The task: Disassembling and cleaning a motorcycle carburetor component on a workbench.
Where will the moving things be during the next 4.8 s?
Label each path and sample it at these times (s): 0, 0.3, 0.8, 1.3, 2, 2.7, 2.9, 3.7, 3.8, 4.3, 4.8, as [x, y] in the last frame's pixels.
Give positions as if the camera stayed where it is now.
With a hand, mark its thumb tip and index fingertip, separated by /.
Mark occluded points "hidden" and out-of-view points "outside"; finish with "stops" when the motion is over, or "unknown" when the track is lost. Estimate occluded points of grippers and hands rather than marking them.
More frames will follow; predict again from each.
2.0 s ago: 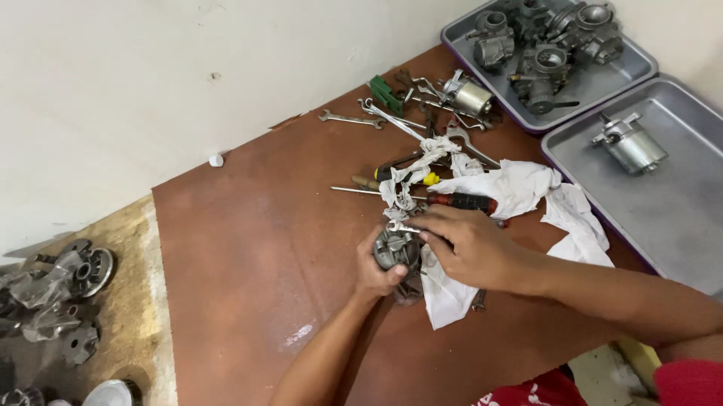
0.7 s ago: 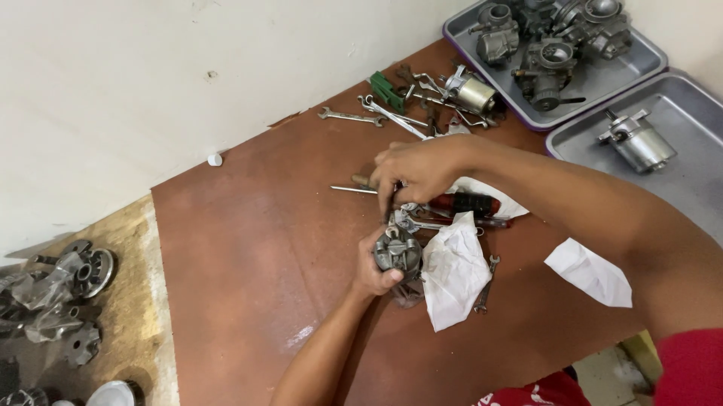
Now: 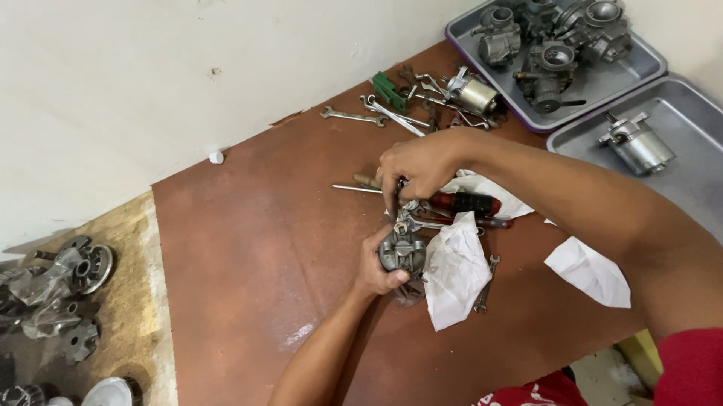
small open-end wrench: [398, 203] [406, 205] [421, 238] [417, 225] [402, 205] [414, 211] [422, 221] [423, 213] [416, 206] [406, 203] [392, 204]
right hand: [402, 199]/[392, 217] [412, 203]/[399, 222] [431, 244]/[410, 236] [428, 227]/[410, 214] [406, 206]/[396, 217] [423, 205]/[410, 214] [431, 224]/[418, 225] [422, 217]/[412, 211] [419, 208]/[409, 206] [408, 211]/[400, 213] [398, 215]/[390, 217]

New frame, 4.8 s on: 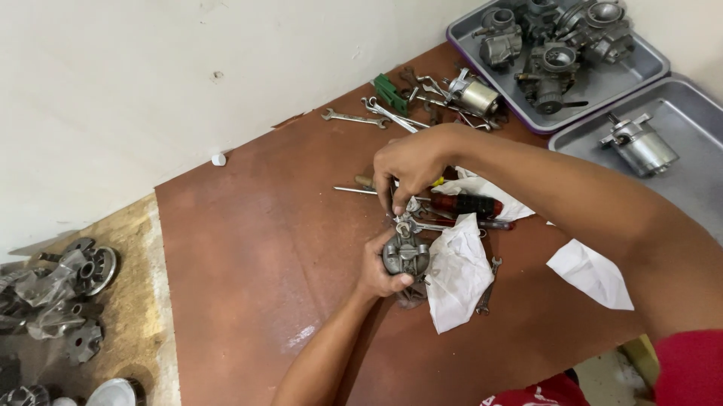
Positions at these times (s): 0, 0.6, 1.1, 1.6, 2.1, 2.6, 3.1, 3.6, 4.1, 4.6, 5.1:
small open-end wrench: [395, 205] [414, 208] [425, 234] [418, 205] [402, 201] [395, 204] [408, 209] [423, 234] [425, 207] [409, 205] [396, 204]
left hand: [417, 281]/[411, 248] [420, 281]/[412, 250] [406, 258]/[403, 237] [406, 272]/[406, 243] [406, 277]/[405, 248] [409, 278]/[406, 249] [411, 278]/[406, 250] [411, 272]/[406, 243] [410, 275]/[408, 241] stops
right hand: [401, 216]/[393, 218] [415, 212]/[408, 215] [428, 237]/[410, 224] [425, 212]/[412, 209] [406, 211]/[398, 212] [397, 214]/[390, 220] [411, 214]/[403, 218] [432, 250]/[413, 234] [434, 205]/[417, 199] [414, 206]/[406, 211] [400, 212]/[394, 217]

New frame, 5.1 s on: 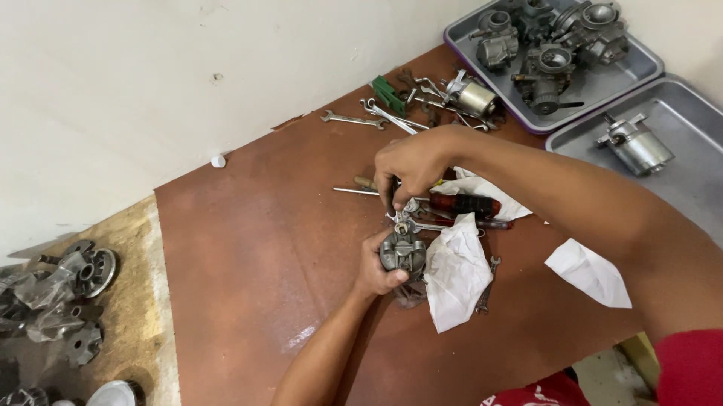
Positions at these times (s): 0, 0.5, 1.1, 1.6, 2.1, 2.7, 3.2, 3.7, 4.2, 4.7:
small open-end wrench: [395, 204] [415, 211] [425, 217] [413, 207] [396, 205] [397, 209] [411, 211] [423, 232] [423, 213] [407, 204]
right hand: [400, 212]/[394, 216] [419, 211]/[410, 217] [435, 222]/[417, 210] [416, 215]/[409, 219] [403, 216]/[398, 220] [407, 219]/[401, 223] [411, 215]/[404, 217] [432, 243]/[412, 231] [426, 212]/[417, 209] [411, 213]/[402, 215]

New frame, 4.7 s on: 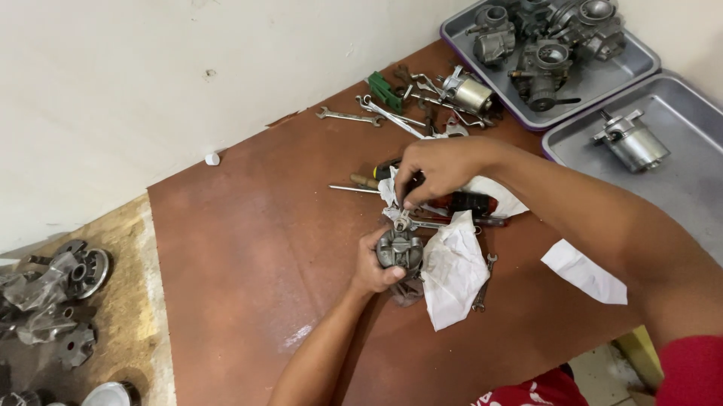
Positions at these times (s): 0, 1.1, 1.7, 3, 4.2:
small open-end wrench: [407, 201] [419, 230] [425, 220] [398, 205] [420, 217]
right hand: [410, 210]/[401, 211] [425, 243]/[406, 229] [430, 221]/[417, 218] [399, 220]/[400, 224] [422, 219]/[412, 208]

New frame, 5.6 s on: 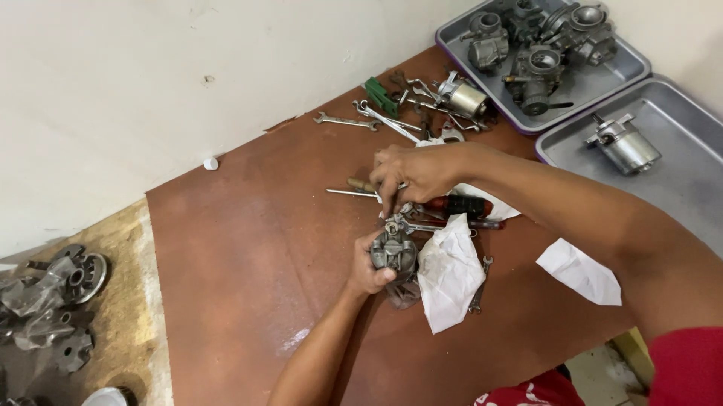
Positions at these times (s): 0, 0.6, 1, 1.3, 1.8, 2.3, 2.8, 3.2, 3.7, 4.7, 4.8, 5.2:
small open-end wrench: [394, 204] [405, 207] [417, 233] [416, 204] [408, 204] [398, 202] [394, 206] [407, 212] [418, 233] [397, 207] stops
right hand: [393, 210]/[391, 219] [409, 207]/[401, 216] [418, 244]/[408, 234] [421, 202]/[406, 200] [404, 218]/[395, 216] [399, 213]/[394, 216] [396, 222]/[391, 224] [404, 222]/[400, 223] [435, 249]/[408, 235] [400, 216]/[391, 224] stops

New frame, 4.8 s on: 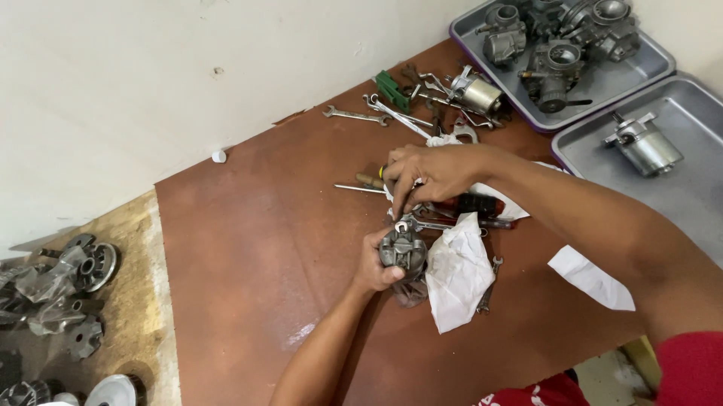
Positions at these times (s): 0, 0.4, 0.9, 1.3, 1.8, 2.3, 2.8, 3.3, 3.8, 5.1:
small open-end wrench: [407, 204] [406, 203] [411, 204] [412, 206] [428, 228] [425, 206] [414, 208] [413, 207] [427, 224] [416, 208]
right hand: [408, 212]/[400, 220] [408, 215]/[403, 221] [411, 212]/[406, 222] [414, 215]/[408, 224] [435, 232]/[420, 227] [427, 204]/[413, 205] [416, 207]/[401, 221] [413, 206]/[399, 222] [435, 217]/[417, 223] [416, 207]/[403, 218]

